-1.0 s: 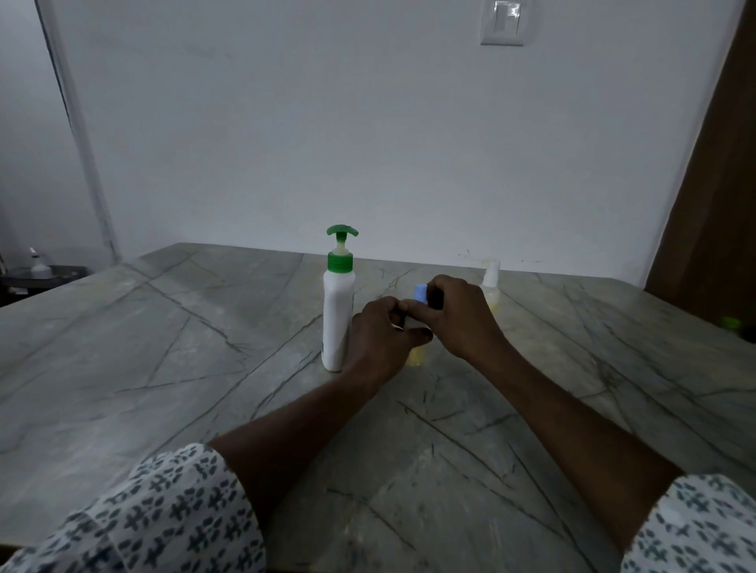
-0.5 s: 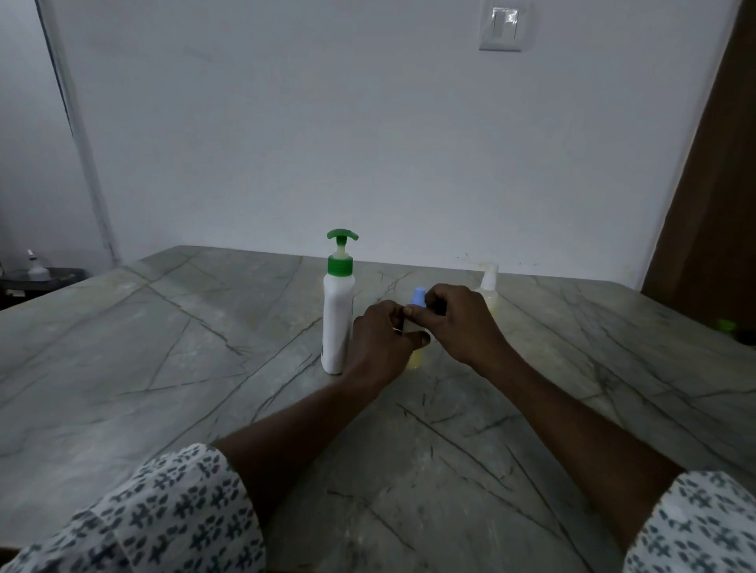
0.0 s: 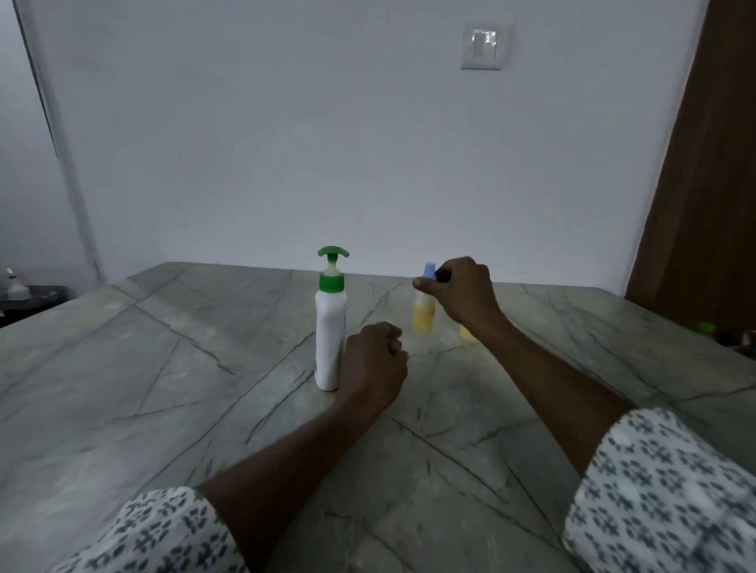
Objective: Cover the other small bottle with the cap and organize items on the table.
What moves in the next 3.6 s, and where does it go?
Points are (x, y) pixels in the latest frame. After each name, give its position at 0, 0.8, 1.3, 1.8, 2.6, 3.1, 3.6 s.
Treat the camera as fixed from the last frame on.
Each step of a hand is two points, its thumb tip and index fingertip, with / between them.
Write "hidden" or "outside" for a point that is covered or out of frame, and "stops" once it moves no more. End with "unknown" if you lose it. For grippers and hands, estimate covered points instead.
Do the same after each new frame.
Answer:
small yellow bottle with blue cap: (425, 301) (409, 314) stops
white Dettol bottle with green pump: (330, 327) (330, 327) (330, 327) (334, 316) (339, 312) (331, 297) (334, 294)
left hand: (402, 350)/(396, 328) (398, 342)/(401, 342) (343, 293)/(293, 279) (352, 338)/(324, 319) (350, 335)/(333, 311) (331, 322)/(329, 299) (333, 320)/(332, 296)
right hand: (413, 279)/(439, 295) (397, 292)/(420, 306) (400, 315)/(434, 316) (420, 327)/(440, 316) (336, 244)/(347, 267) (442, 290)/(449, 295) (398, 328)/(415, 326)

